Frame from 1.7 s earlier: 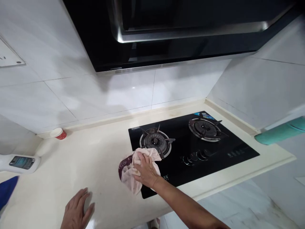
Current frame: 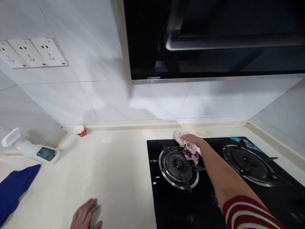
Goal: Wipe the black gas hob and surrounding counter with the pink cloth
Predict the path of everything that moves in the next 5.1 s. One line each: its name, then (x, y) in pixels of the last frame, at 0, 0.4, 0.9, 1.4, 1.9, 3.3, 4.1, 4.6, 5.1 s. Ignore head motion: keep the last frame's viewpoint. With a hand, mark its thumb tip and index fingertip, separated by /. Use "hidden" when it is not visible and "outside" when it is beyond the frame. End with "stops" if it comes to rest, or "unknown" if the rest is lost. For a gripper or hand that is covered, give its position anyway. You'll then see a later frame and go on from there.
pink cloth: (188, 147) (167, 141) (147, 154) (140, 217) (161, 202) outside (151, 208) (128, 182) (124, 196)
right hand: (181, 137)/(183, 139) (156, 142)/(159, 140) (136, 165)/(135, 159) (147, 219)/(143, 207) (156, 223)/(154, 198) outside outside/(155, 208) unknown

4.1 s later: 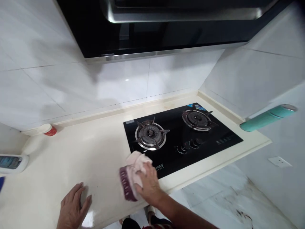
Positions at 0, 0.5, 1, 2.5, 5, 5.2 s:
pink cloth: (134, 174) (111, 163) (109, 175) (116, 138) (84, 159) (107, 142)

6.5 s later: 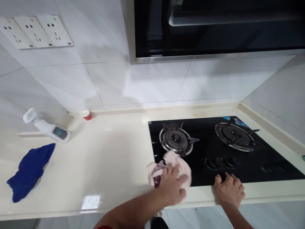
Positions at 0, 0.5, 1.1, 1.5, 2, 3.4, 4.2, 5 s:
pink cloth: (170, 172) (137, 194) (141, 194) (172, 169) (186, 177) (203, 185) (201, 186) (217, 149)
left hand: (186, 192)/(187, 177) (147, 215)/(150, 200) (148, 198)/(150, 188) (186, 182)/(184, 166) (175, 195)/(181, 179) (152, 200)/(159, 185) (151, 202)/(160, 186) (151, 202)/(160, 186)
right hand: (218, 175)/(223, 173) (219, 177)/(225, 174) (218, 177)/(223, 174) (218, 175)/(222, 173) (217, 175)/(219, 171) (204, 186)/(203, 181) (204, 184)/(200, 179) (218, 155)/(210, 149)

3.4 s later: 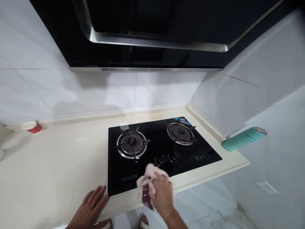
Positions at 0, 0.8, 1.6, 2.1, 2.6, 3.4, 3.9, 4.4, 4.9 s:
pink cloth: (152, 184) (149, 187) (166, 148) (174, 171) (188, 152) (128, 196) (181, 176) (178, 178) (120, 201)
left hand: (103, 214)/(109, 196) (100, 217)/(109, 197) (100, 218)/(109, 196) (101, 219)/(108, 197) (102, 218)/(109, 197) (102, 218)/(109, 196) (103, 219)/(109, 195) (103, 221)/(109, 196) (104, 227)/(110, 197)
right hand: (152, 186)/(153, 181) (152, 184)/(149, 179) (166, 154)/(162, 149) (173, 177)/(171, 175) (185, 152)/(183, 150) (132, 210)/(131, 199) (186, 185)/(185, 180) (175, 187)/(176, 181) (131, 211)/(128, 200)

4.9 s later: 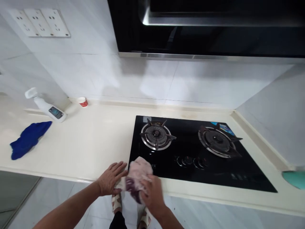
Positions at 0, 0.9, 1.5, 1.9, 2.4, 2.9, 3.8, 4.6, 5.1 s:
pink cloth: (136, 177) (97, 171) (142, 182) (126, 161) (128, 124) (77, 144) (114, 134) (126, 177) (55, 170)
left hand: (120, 190)/(128, 171) (87, 172)/(88, 163) (65, 161)/(67, 155) (64, 161)/(67, 156) (64, 162)/(65, 157) (58, 162)/(55, 152) (62, 160)/(64, 156) (63, 159)/(66, 156) (58, 157)/(64, 155)
right hand: (144, 189)/(143, 180) (89, 187)/(90, 177) (147, 196)/(141, 186) (123, 170)/(126, 162) (124, 125)/(128, 120) (71, 154)/(72, 143) (110, 141)/(115, 135) (127, 193)/(123, 184) (78, 205)/(82, 187)

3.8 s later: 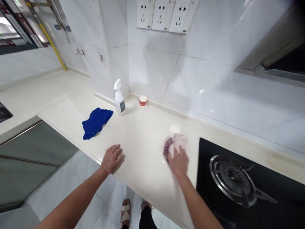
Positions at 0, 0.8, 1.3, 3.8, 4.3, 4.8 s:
pink cloth: (174, 148) (184, 209) (120, 167) (146, 188) (91, 149) (81, 148)
left hand: (121, 154)/(122, 150) (122, 155)/(123, 151) (119, 150)/(122, 149) (142, 194)/(140, 191) (89, 148)/(83, 149) (89, 151)/(77, 144)
right hand: (169, 155)/(173, 149) outside/(181, 216) (145, 225)/(147, 202) (167, 187)/(168, 174) (167, 186)/(168, 174) (166, 184)/(168, 173)

